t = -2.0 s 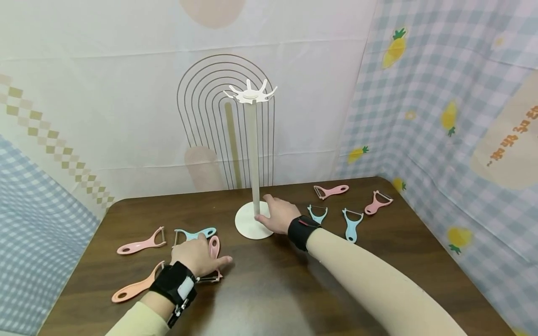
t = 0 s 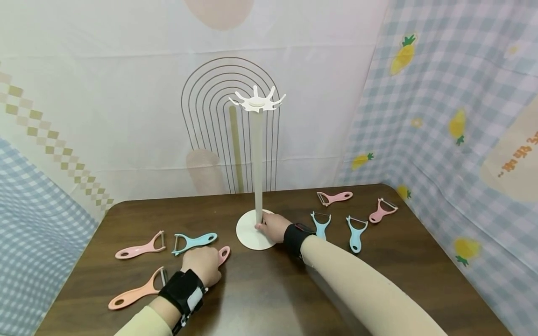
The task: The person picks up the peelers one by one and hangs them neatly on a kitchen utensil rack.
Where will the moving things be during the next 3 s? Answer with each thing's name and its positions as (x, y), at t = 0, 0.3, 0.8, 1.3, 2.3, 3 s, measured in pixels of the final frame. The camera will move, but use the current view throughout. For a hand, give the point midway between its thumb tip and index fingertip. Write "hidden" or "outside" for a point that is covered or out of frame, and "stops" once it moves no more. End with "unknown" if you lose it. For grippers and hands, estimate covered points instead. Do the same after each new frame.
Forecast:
pink peeler: (221, 257) (222, 256) (224, 252) (221, 249) (223, 146) (247, 111)
left hand: (215, 269) (216, 269) (217, 263) (211, 255) (228, 155) (254, 115)

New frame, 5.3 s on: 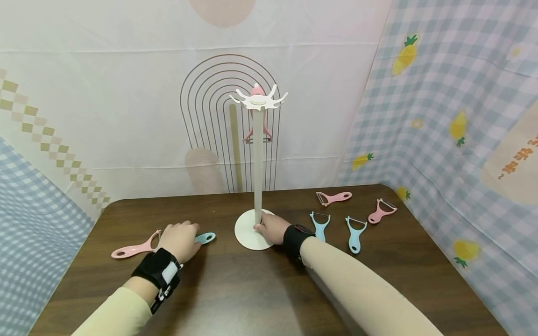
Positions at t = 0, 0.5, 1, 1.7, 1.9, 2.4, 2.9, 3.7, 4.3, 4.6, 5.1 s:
light blue peeler: (201, 239) (198, 240) (199, 239) (199, 238) (199, 238) (200, 229) (205, 181) (225, 120) (231, 113) (235, 114) (238, 120)
left hand: (202, 236) (193, 242) (195, 241) (195, 241) (195, 240) (195, 231) (205, 187) (224, 129) (231, 122) (234, 123) (235, 134)

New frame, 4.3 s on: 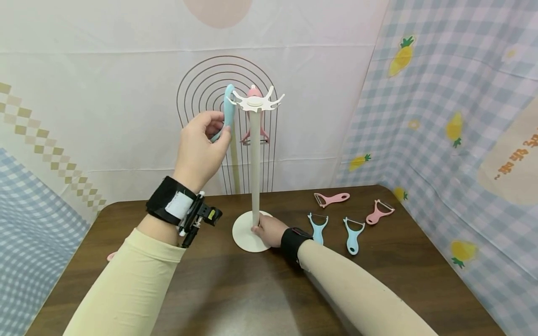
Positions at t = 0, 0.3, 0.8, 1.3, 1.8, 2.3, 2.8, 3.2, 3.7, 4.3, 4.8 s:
light blue peeler: (229, 114) (232, 115) (235, 121) (241, 120) stops
orange peeler: (155, 288) (155, 288) (155, 288) (155, 288) (155, 288) (136, 292) (138, 291) (139, 292) (143, 290) (158, 276) (180, 242)
left hand: (228, 123) (231, 124) (232, 135) (207, 175) (185, 237) (145, 277) (133, 294) (131, 298) (137, 298) (151, 279) (178, 239)

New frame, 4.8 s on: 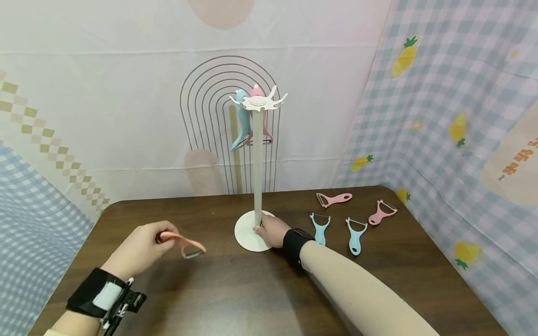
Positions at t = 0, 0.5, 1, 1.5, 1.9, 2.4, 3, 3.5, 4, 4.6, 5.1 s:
orange peeler: (182, 242) (208, 193) (222, 156) (223, 138) (226, 123) (229, 125) (232, 126) (233, 130) (239, 129) stops
left hand: (180, 239) (201, 188) (219, 146) (216, 121) (219, 105) (226, 106) (230, 108) (230, 117) (188, 171) (144, 239) (134, 254)

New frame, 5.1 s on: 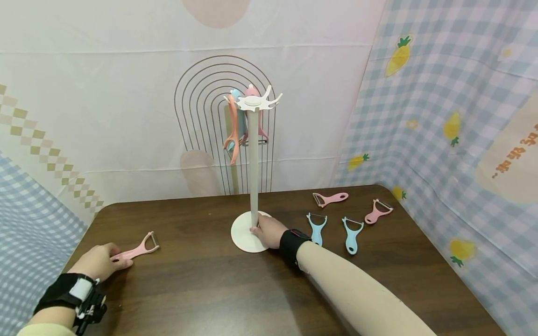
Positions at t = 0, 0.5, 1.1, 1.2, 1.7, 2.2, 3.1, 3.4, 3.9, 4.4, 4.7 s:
pink peeler: (135, 252) (136, 251) (136, 251) (136, 251) (140, 249) (148, 244) (171, 225) (182, 203) (192, 170) (220, 136) (228, 134)
left hand: (129, 257) (126, 261) (127, 263) (127, 264) (129, 262) (138, 254) (164, 217) (173, 191) (183, 153) (210, 119) (221, 115)

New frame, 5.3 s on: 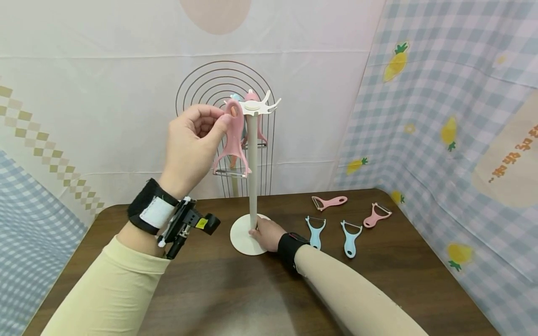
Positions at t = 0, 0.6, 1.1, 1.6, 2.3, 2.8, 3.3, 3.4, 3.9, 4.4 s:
light blue peeler: (315, 232) (315, 232) (315, 232) (315, 232) (315, 232) (316, 241) (308, 239) (306, 238) (299, 236) (296, 202)
left hand: (230, 117) (231, 124) (217, 146) (219, 183) (251, 211) (262, 224) stops
right hand: (252, 227) (252, 227) (253, 228) (274, 224) (314, 227) (313, 232) (311, 234) (311, 235) (308, 233) (302, 205)

